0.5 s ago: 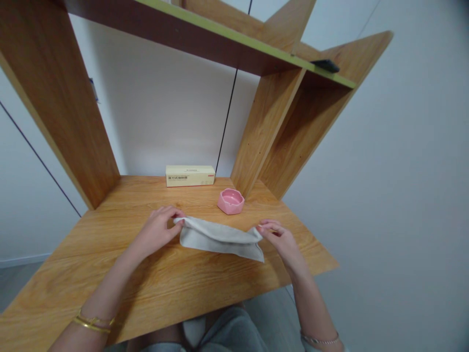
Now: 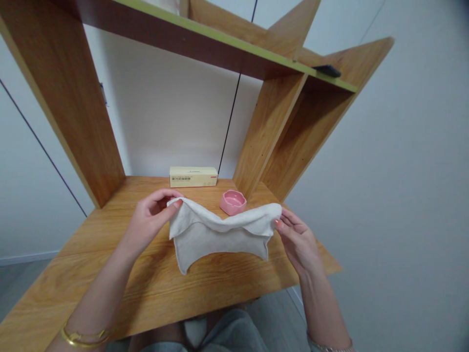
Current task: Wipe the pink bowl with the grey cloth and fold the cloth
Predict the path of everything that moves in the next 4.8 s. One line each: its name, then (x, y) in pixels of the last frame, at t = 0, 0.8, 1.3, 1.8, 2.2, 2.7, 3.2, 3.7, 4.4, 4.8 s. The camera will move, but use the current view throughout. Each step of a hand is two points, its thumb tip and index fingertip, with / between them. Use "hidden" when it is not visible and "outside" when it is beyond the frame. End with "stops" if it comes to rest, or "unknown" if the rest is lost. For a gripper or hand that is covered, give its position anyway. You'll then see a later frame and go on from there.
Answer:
grey cloth: (222, 233) (214, 252) (216, 259) (219, 259) (214, 255) (183, 259) (206, 247) (238, 230) (243, 234) (254, 228)
left hand: (183, 202)/(182, 200) (181, 224)/(181, 224) (168, 266)/(176, 267) (211, 274)/(217, 264) (208, 274)/(215, 265) (149, 262)/(150, 256) (185, 250)/(190, 252) (208, 217)/(211, 218) (235, 247)/(229, 233) (212, 225)/(215, 226)
right hand: (276, 221)/(277, 210) (254, 224)/(258, 219) (267, 267)/(255, 259) (253, 256)/(256, 255) (239, 237)/(243, 230) (187, 233)/(191, 223) (217, 243)/(218, 220) (241, 208)/(235, 203) (235, 204)/(227, 202) (226, 214)/(221, 221)

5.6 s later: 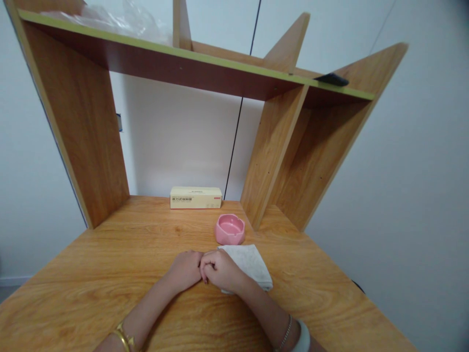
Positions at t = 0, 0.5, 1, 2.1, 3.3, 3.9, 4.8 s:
grey cloth: (246, 266) (246, 266) (246, 266) (246, 266) (246, 266) (246, 266) (198, 275)
pink bowl: (230, 230) (230, 230) (230, 230) (230, 230) (192, 224) (140, 226) (140, 227)
left hand: (207, 266)/(204, 273) (204, 267)/(203, 274) (205, 267)/(203, 274) (203, 262)/(202, 271) (192, 234)/(192, 235) (146, 233)/(143, 237) (183, 268)/(185, 247)
right hand: (209, 269)/(203, 283) (208, 270)/(203, 283) (209, 271)/(204, 285) (218, 254)/(209, 263) (243, 225)/(243, 224) stops

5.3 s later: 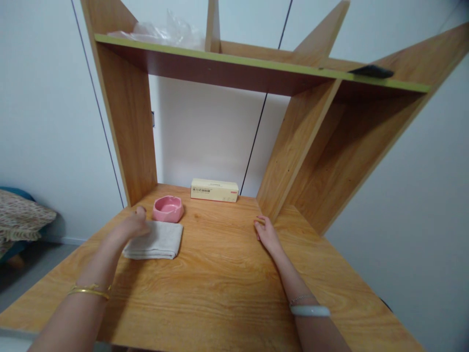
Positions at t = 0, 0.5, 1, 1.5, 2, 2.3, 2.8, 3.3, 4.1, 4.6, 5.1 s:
left hand: (145, 229)/(149, 219) (223, 239)/(221, 244) (222, 243)/(220, 248) stops
right hand: (256, 221)/(255, 218) (252, 226)/(251, 222) (250, 230)/(250, 224) stops

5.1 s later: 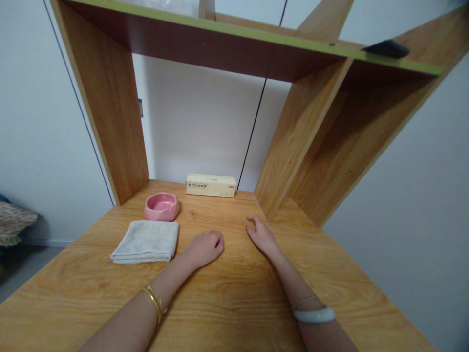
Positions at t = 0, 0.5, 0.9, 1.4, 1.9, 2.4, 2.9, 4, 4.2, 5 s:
grey cloth: (147, 242) (147, 242) (147, 242) (147, 242) (228, 222) (235, 219) (238, 214) (231, 227) (230, 227) (239, 219)
pink bowl: (161, 207) (161, 207) (161, 207) (161, 207) (160, 208) (172, 208) (209, 221) (219, 220) (216, 219) (226, 228)
left hand: (222, 243)/(221, 248) (222, 243)/(220, 247) (221, 243)/(220, 248) (174, 193)/(177, 199) (150, 204)/(143, 209) (166, 207)/(163, 205) (197, 214)/(195, 212) (216, 227)/(205, 204) (212, 222)/(203, 203) (214, 235)/(214, 206)
right hand: (249, 226)/(248, 220) (249, 227)/(247, 220) (249, 226)/(247, 220) (192, 236)/(199, 220) (242, 215)/(242, 199) (238, 213)/(237, 216) (230, 212)/(228, 214) (226, 222)/(237, 205) (222, 224)/(236, 204) (231, 217)/(241, 198)

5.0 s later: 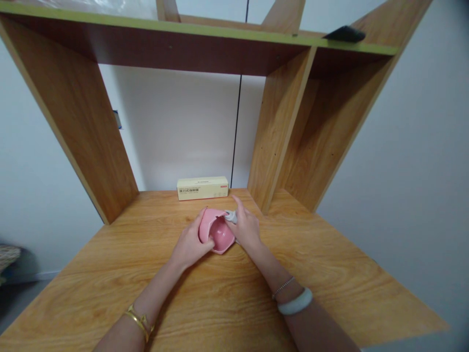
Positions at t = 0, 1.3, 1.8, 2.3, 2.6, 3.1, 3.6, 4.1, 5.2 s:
grey cloth: (232, 219) hidden (231, 238) (229, 238) (231, 235) (228, 232) (231, 231) (229, 238) (226, 244)
pink bowl: (218, 231) (215, 219) (213, 219) (214, 217) (214, 223) (214, 224) (216, 225) (215, 222) (216, 213)
left hand: (210, 239)/(207, 209) (219, 238)/(204, 210) (217, 236)/(200, 206) (221, 234)/(200, 203) (218, 238)/(203, 207) (218, 237)/(204, 210) (214, 236)/(204, 209) (216, 232)/(197, 206) (218, 233)/(191, 203)

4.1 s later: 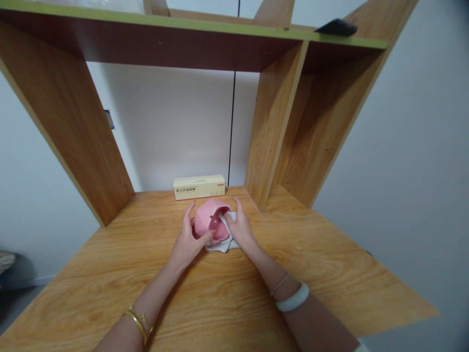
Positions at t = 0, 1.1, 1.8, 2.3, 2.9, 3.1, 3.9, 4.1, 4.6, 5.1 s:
grey cloth: (226, 237) (223, 242) (227, 247) (222, 244) (224, 245) (221, 243) (226, 246) (229, 247) (222, 247) (228, 249)
left hand: (213, 231)/(193, 205) (215, 232)/(188, 203) (211, 235)/(200, 207) (213, 232)/(196, 205) (209, 229)/(193, 204) (213, 229)/(194, 205) (205, 226)/(198, 209) (207, 233)/(202, 210) (213, 229)/(195, 204) (210, 234)/(201, 208)
right hand: (226, 214)/(233, 198) (226, 211)/(231, 197) (224, 214)/(232, 196) (223, 214)/(234, 197) (226, 214)/(230, 200) (223, 214)/(231, 199) (221, 224)/(225, 200) (224, 219)/(224, 194) (227, 214)/(232, 197) (227, 219)/(233, 197)

